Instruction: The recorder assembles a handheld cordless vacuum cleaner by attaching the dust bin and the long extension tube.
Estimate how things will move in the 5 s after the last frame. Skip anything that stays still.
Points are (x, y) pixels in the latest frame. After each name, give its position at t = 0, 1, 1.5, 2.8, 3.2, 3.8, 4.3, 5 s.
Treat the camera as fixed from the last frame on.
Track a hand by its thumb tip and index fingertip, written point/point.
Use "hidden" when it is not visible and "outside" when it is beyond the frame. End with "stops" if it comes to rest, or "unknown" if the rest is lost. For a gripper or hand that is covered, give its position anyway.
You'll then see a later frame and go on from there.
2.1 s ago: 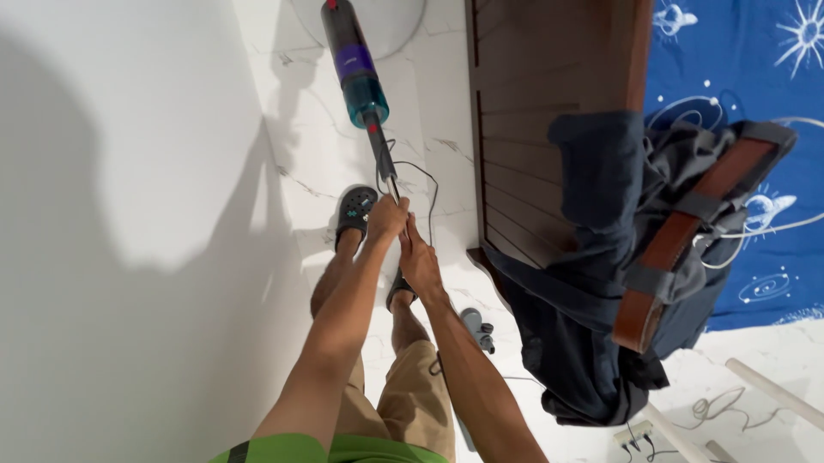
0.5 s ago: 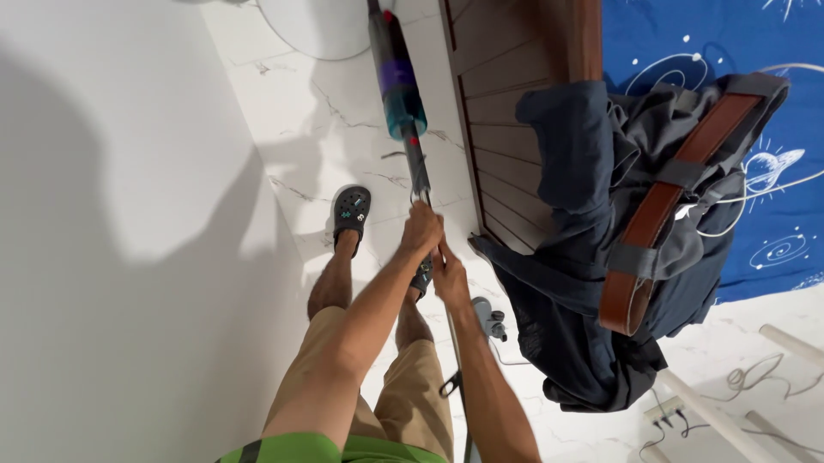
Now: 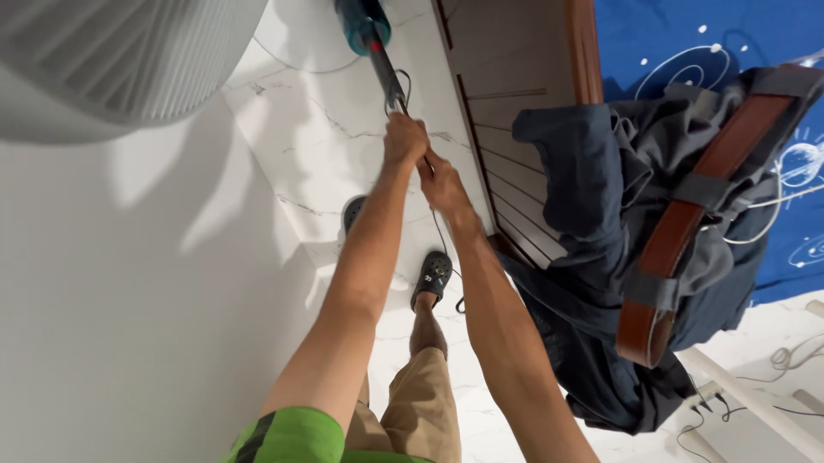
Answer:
purple and teal stick vacuum cleaner: (376, 49) (439, 113) (409, 134) (422, 155) (408, 76) (410, 99) outside outside
white pedestal fan: (122, 58) (122, 58) outside (159, 44) (187, 128) (130, 167) stops
left hand: (419, 122)/(402, 125) (360, 66)/(349, 77) outside outside (362, 93)/(360, 100) (448, 169)/(446, 179) (414, 82)/(412, 81) (422, 79)/(411, 73)
right hand: (418, 159)/(418, 143) (446, 233)/(463, 209) (411, 197)/(430, 162) (424, 186)/(440, 158) (435, 176)/(446, 150) (459, 244)/(459, 214) (422, 139)/(428, 109) (426, 138)/(438, 110)

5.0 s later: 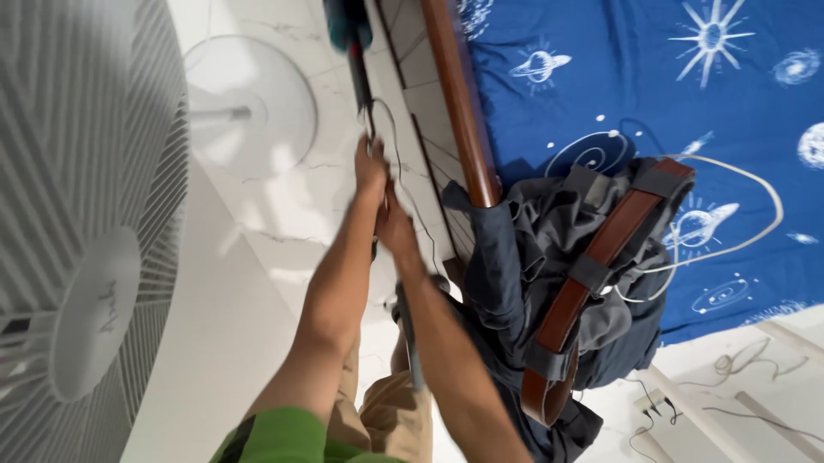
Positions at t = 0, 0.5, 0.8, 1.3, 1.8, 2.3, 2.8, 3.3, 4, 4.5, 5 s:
purple and teal stick vacuum cleaner: (355, 57) (291, 104) (273, 142) (306, 141) (350, 174) (306, 134) (382, 200) (374, 224) (360, 348) (312, 372) (344, 367)
left hand: (381, 141)/(371, 132) (352, 158)/(351, 154) (341, 191)/(342, 187) (364, 188)/(368, 186) (388, 239)/(383, 230) (354, 193)/(359, 187) (413, 265)/(405, 255) (420, 306)/(408, 291) (405, 387)/(401, 375) (363, 392)/(362, 379) (392, 398)/(388, 386)
right hand: (382, 203)/(394, 176) (383, 217)/(380, 189) (374, 246)/(370, 220) (396, 248)/(394, 222) (399, 303)/(404, 276) (384, 256)/(385, 227) (423, 322)/(427, 298) (429, 320)/(433, 296) (421, 439)/(424, 410) (389, 439)/(388, 410) (412, 443)/(413, 419)

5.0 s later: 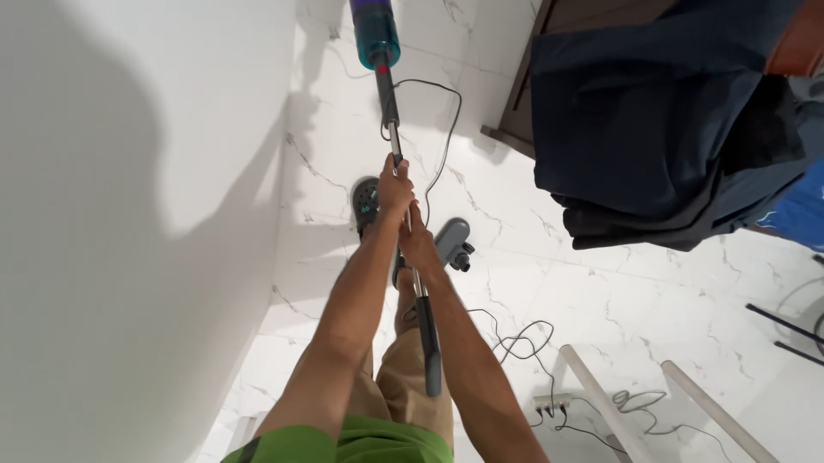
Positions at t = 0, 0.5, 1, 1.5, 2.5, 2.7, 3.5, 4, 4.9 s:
purple and teal stick vacuum cleaner: (382, 71) outside (365, 92) (378, 84) (449, 164) (475, 136) (401, 179) (401, 193) (373, 256)
left hand: (405, 159)/(399, 154) (389, 121)/(380, 118) (401, 158)/(402, 167) (415, 158)/(411, 154) (467, 226)/(456, 215) (480, 201)/(467, 187) (436, 239)/(423, 235) (439, 246)/(429, 243) (412, 295)/(399, 291)
right hand: (402, 220)/(416, 197) (401, 136)/(410, 117) (408, 238)/(414, 230) (421, 229)/(426, 224) (467, 293)/(471, 288) (473, 266)/(475, 266) (446, 306)/(451, 297) (454, 319)/(455, 317) (415, 374)/(421, 372)

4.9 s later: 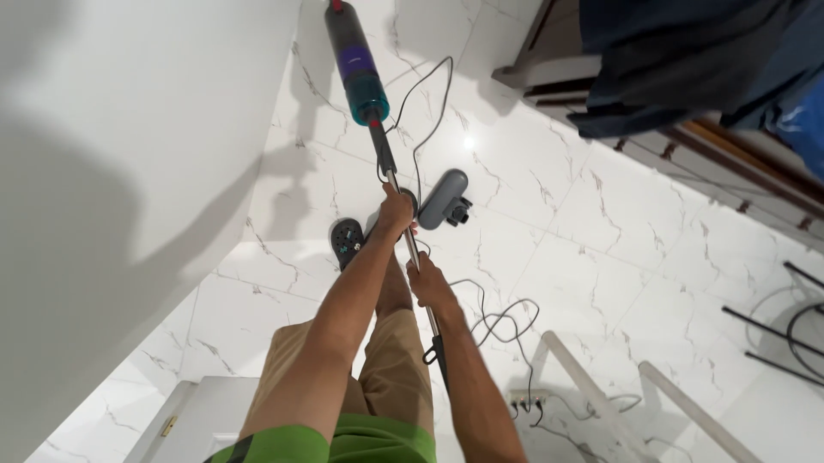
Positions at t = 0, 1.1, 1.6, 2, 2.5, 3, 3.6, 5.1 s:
purple and teal stick vacuum cleaner: (375, 123) (438, 125) (450, 108) (399, 161) (372, 204) (355, 262) (326, 309) (371, 149)
left hand: (410, 192)/(395, 187) (446, 193)/(436, 182) (461, 177)/(455, 176) (445, 215)/(436, 216) (433, 242)/(432, 249) (411, 278)/(421, 284) (384, 303)/(377, 309) (402, 205)/(374, 188)
right hand: (409, 259)/(415, 263) (433, 256)/(440, 254) (458, 246)/(461, 248) (470, 283)/(472, 282) (444, 275)/(440, 261) (432, 318)/(429, 314) (400, 351)/(398, 349) (415, 235)/(404, 238)

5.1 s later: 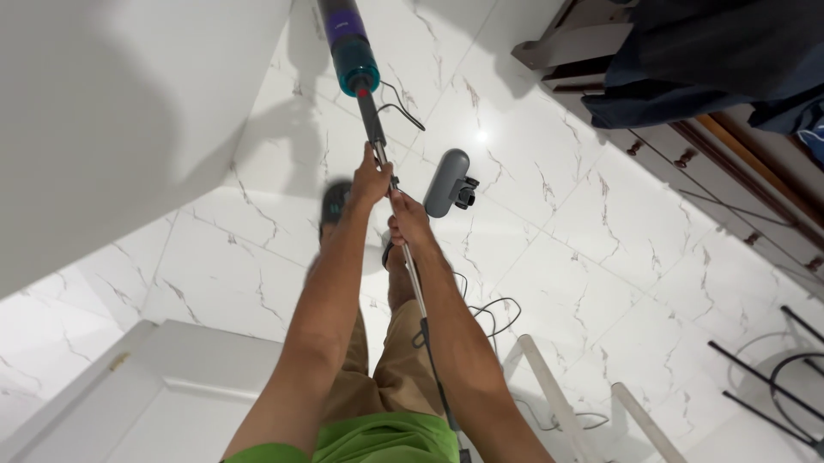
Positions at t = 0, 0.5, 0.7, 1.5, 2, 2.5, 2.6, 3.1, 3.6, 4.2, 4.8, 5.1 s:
purple and teal stick vacuum cleaner: (363, 94) (398, 105) (389, 129) (357, 134) (422, 212) (424, 216) (435, 223) (477, 213) (459, 190) (399, 186) (394, 198) (411, 172)
left hand: (389, 166)/(363, 143) (415, 188)/(388, 157) (410, 207)/(393, 184) (354, 208)/(337, 180) (389, 263)/(384, 230) (396, 261)/(392, 229) (401, 267)/(400, 234) (414, 264)/(405, 240) (406, 246)/(406, 234) (372, 232)/(368, 253) (366, 246)/(350, 260) (380, 219)/(359, 236)
right hand: (394, 193)/(383, 197) (416, 210)/(401, 215) (412, 227)/(390, 226) (342, 244)/(326, 240) (362, 299)/(352, 291) (370, 298)/(360, 288) (373, 299)/(363, 288) (414, 276)/(399, 270) (399, 261)/(384, 252) (357, 277)/(348, 268) (342, 284)/(332, 276) (356, 258)/(343, 249)

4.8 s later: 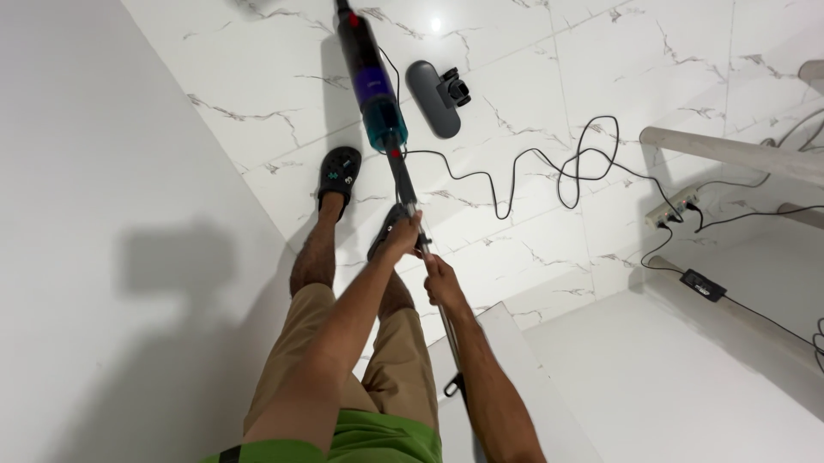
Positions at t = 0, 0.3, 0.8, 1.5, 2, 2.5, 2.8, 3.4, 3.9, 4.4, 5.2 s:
purple and teal stick vacuum cleaner: (395, 154) (383, 121) (416, 166) (402, 177) (324, 41) (304, 13) outside outside outside outside outside
left hand: (418, 209)/(421, 230) (405, 180)/(407, 208) (434, 219)/(433, 240) (423, 229)/(422, 251) (349, 139)/(350, 145) (324, 103)/(327, 122) (319, 69)/(330, 92) (328, 97)/(319, 105) outside outside outside
right hand: (425, 254)/(416, 256) (412, 227)/(400, 231) (440, 264)/(426, 269) (429, 273)/(416, 287) (348, 158)/(341, 184) (312, 133)/(297, 161) (309, 105)/(302, 134) (300, 105)/(301, 128) outside/(300, 20) outside outside

